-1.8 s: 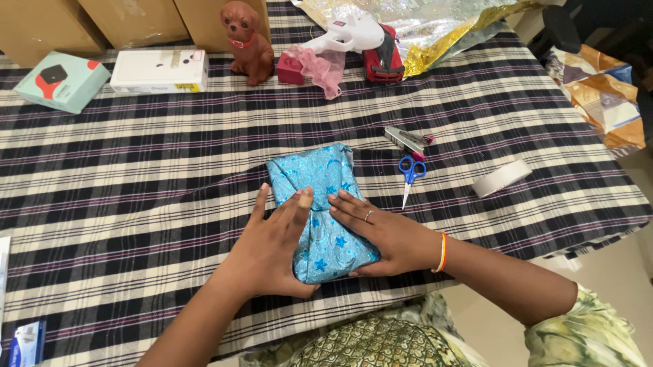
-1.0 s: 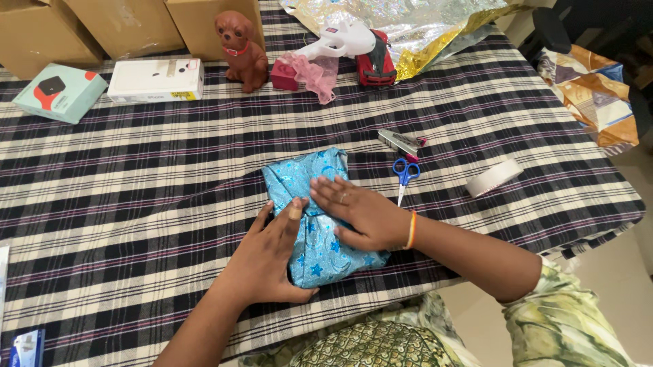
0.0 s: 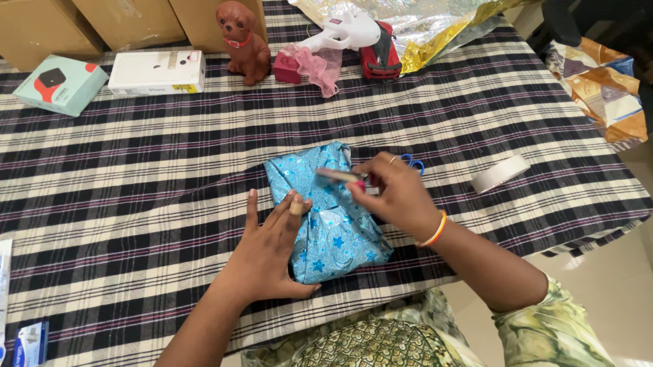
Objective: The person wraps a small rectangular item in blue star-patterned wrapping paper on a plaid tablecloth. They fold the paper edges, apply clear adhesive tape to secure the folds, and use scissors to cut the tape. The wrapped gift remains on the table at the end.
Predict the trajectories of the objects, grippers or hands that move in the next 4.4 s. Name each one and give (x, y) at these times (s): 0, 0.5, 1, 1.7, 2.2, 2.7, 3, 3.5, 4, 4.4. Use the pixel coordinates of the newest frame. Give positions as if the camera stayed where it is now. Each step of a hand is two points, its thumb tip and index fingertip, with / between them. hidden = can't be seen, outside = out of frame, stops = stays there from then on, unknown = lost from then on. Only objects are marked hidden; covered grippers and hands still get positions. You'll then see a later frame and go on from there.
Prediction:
pink and silver stapler: (345, 178) (374, 178) (364, 189) (354, 183) (339, 177) (388, 158) (400, 161) (326, 203) (344, 198) (353, 197)
left hand: (317, 286)/(295, 194) (321, 239)/(301, 181) (322, 231)/(293, 171) (323, 231)/(307, 176) (318, 236)/(312, 190) (322, 233)/(304, 191) (318, 233)/(308, 182) (322, 234)/(288, 171) (316, 230)/(300, 189) (315, 231)/(302, 187)
right hand: (350, 191)/(358, 174) (377, 157)/(362, 148) (364, 198)/(351, 177) (355, 194)/(355, 182) (338, 186)/(334, 177) (390, 128)/(382, 126) (406, 123)/(376, 122) (328, 212)/(317, 191) (346, 212)/(315, 201) (379, 204)/(374, 187)

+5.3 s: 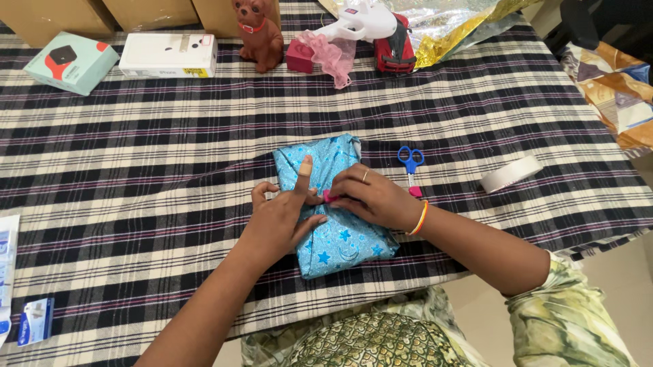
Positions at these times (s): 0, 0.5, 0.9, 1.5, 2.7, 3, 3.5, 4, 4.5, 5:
pink and silver stapler: (339, 196) (337, 197) (337, 199) (338, 196) (370, 156) (397, 135) (417, 164) stops
roll of adhesive tape: (511, 173) (511, 173) (511, 173) (511, 173) (511, 173) (511, 173) (511, 173) (526, 213) (453, 175) (351, 176)
left hand: (326, 222)/(307, 163) (326, 222)/(310, 164) (326, 223)/(308, 166) (323, 220)/(315, 177) (321, 219)/(301, 174) (320, 217)/(295, 168) (324, 229)/(293, 161) (321, 223)/(288, 158) (349, 249)/(294, 166) (348, 203)/(261, 134)
right hand: (336, 208)/(333, 196) (336, 207)/(330, 196) (339, 208)/(331, 204) (347, 208)/(333, 204) (369, 167)/(360, 149) (391, 140)/(391, 123) (474, 146)/(507, 113) (492, 208)/(526, 181) (418, 194)/(429, 117) (370, 161)/(352, 137)

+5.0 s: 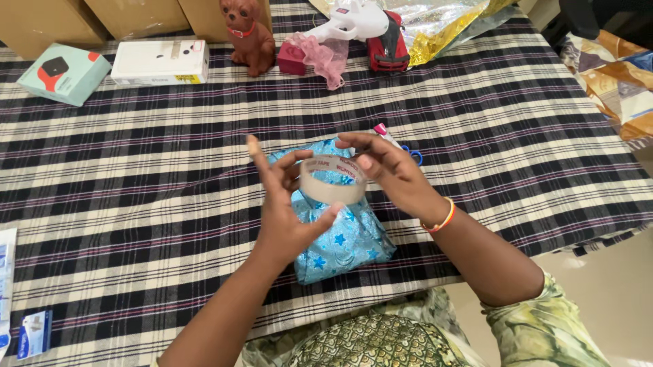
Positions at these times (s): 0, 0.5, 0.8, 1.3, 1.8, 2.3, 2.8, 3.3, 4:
roll of adhesive tape: (333, 180) (322, 182) (330, 188) (324, 199) (318, 195) (328, 204) (322, 192) (317, 197) (318, 200)
left hand: (339, 205)/(249, 139) (288, 179)/(261, 141) (322, 199)/(293, 154) (308, 190)/(272, 141) (310, 190)/(258, 137) (311, 193)/(279, 146) (309, 189)/(260, 140) (301, 188)/(249, 140) (308, 189)/(266, 151)
right hand: (359, 162)/(341, 138) (356, 202)/(345, 186) (351, 205)/(341, 187) (351, 215)/(340, 204) (348, 219)/(340, 209) (347, 212)/(339, 205) (349, 218)/(342, 209) (350, 227)/(341, 218) (345, 222)/(338, 217)

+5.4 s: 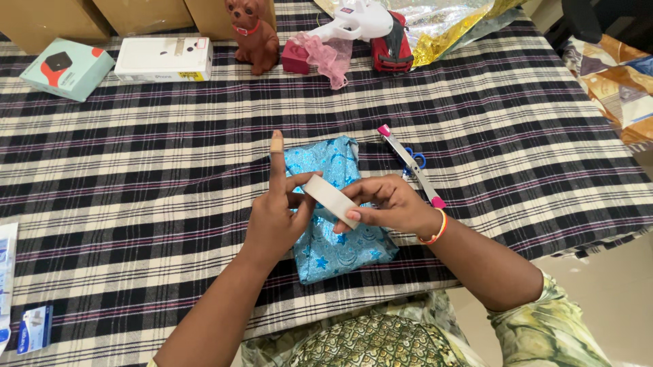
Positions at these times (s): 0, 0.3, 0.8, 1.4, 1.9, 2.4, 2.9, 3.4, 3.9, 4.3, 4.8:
left hand: (314, 194)/(275, 139) (311, 192)/(268, 136) (318, 193)/(279, 144) (313, 190)/(276, 138) (319, 192)/(284, 140) (313, 197)/(294, 145) (309, 198)/(281, 141) (320, 202)/(310, 157) (311, 194)/(275, 154) (308, 191)/(260, 143) (313, 187)/(262, 140)
right hand: (352, 215)/(335, 203) (355, 215)/(344, 211) (350, 211)/(336, 200) (356, 210)/(337, 198) (355, 215)/(337, 203) (353, 208)/(332, 201) (360, 212)/(342, 214) stops

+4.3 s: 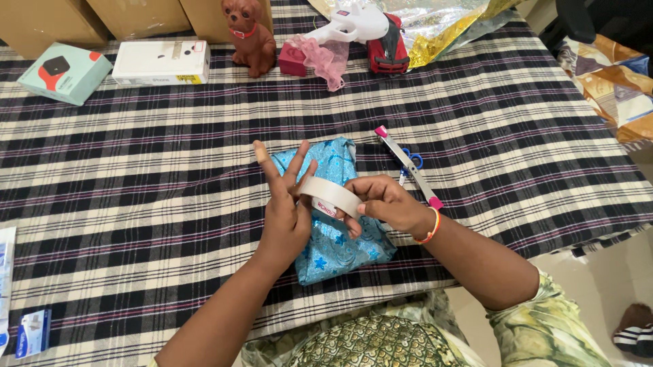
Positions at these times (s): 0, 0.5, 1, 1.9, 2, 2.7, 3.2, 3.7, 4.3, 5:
roll of adhesive tape: (331, 197) (329, 198) (331, 204) (323, 197) (322, 196) (333, 196) (332, 195) (333, 204) (341, 204) (335, 220)
left hand: (305, 195)/(257, 147) (310, 190)/(258, 144) (303, 193)/(275, 158) (304, 187)/(249, 146) (307, 189)/(255, 146) (309, 191)/(294, 151) (305, 190)/(268, 144) (314, 197)/(292, 153) (318, 199)/(306, 160) (314, 200)/(281, 137)
right hand: (360, 211)/(341, 211) (360, 211)/(341, 212) (352, 211)/(328, 214) (356, 214)/(332, 208) (355, 213)/(332, 204) (357, 208)/(330, 198) (355, 207)/(331, 200) (348, 209)/(331, 214) (353, 200)/(345, 215) (351, 214)/(332, 195)

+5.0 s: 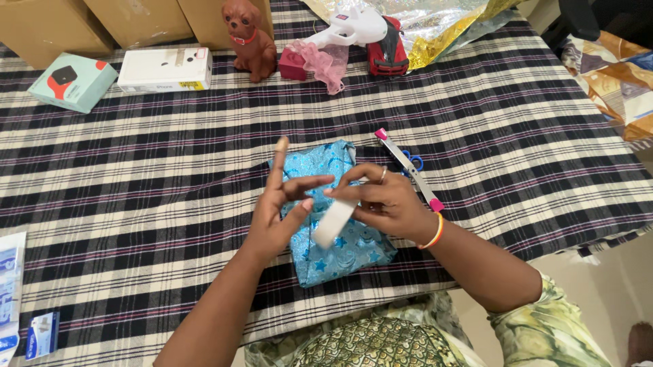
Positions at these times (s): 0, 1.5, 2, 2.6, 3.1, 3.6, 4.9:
left hand: (313, 200)/(280, 138) (324, 212)/(318, 169) (314, 206)/(288, 154) (314, 203)/(280, 155) (315, 203)/(280, 151) (318, 199)/(278, 151) (319, 206)/(288, 161)
right hand: (350, 214)/(332, 195) (349, 227)/(350, 244) (353, 231)/(340, 243) (348, 226)/(344, 239) (351, 215)/(341, 237) (356, 215)/(342, 237) (355, 219)/(350, 240)

